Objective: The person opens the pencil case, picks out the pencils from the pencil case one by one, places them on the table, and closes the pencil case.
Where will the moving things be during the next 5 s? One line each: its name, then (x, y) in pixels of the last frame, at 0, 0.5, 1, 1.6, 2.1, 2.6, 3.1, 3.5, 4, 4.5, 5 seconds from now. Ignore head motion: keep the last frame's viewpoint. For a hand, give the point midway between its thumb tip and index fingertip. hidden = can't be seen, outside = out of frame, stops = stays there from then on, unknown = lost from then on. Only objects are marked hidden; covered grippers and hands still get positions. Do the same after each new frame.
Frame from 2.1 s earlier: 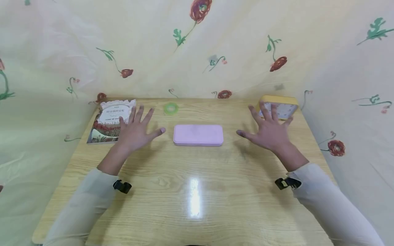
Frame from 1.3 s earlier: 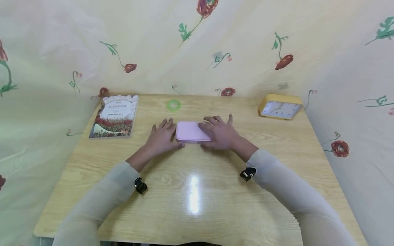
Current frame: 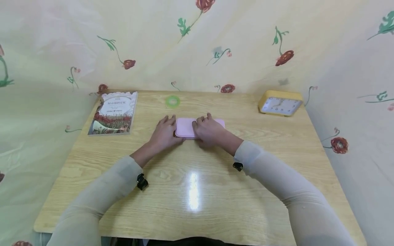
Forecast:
right hand: (203, 133) (204, 134) (206, 128) (208, 111) (213, 107) (212, 120) (212, 121) (208, 122) (207, 126) (206, 125) (213, 122)

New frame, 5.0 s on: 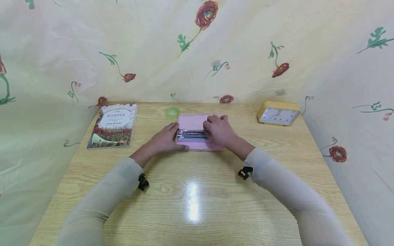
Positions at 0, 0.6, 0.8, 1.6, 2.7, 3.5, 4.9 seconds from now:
blue striped pencil: (199, 131) (239, 130) (248, 133) (252, 134) stops
red striped pencil: hidden hidden hidden hidden (200, 132) (199, 131) (247, 133)
right hand: (213, 132) (247, 131) (256, 133) (257, 133) (218, 131) (217, 130) (264, 133)

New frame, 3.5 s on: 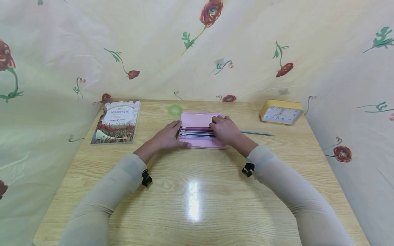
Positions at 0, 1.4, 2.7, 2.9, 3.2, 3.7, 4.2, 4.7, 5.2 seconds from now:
red striped pencil: (202, 128) (251, 130) stops
right hand: (219, 128) (267, 132) (270, 137) (268, 135) (253, 131) (225, 134) (220, 134) (216, 133) (206, 134)

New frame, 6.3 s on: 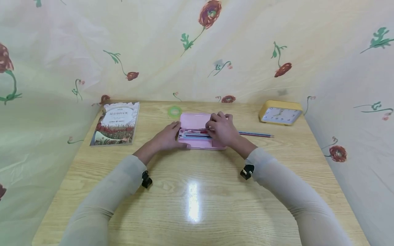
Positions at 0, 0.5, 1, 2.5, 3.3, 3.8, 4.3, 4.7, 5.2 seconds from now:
red striped pencil: (204, 129) (226, 127) (246, 129) (253, 135) stops
right hand: (214, 130) (232, 128) (252, 131) (260, 137) (259, 137) (243, 131) (223, 134) (219, 136) (218, 136)

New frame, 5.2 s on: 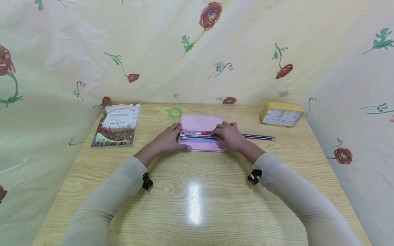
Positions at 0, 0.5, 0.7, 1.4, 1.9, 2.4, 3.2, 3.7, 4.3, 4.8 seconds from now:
blue striped pencil: hidden (202, 136) (202, 136) (202, 134) (204, 133) (222, 131) (252, 135) stops
right hand: (219, 137) (218, 137) (218, 137) (209, 135) (210, 134) (229, 131) (260, 138) (263, 139) stops

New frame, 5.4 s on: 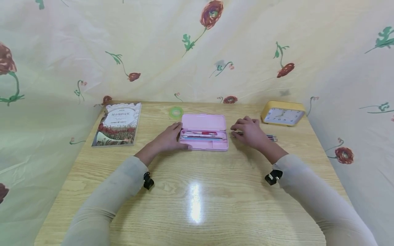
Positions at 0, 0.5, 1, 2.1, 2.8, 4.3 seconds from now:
red striped pencil: hidden hidden (204, 134) (202, 133) (202, 133) (248, 134)
right hand: (238, 132) (222, 140) (222, 141) (211, 136) (210, 135) (258, 135)

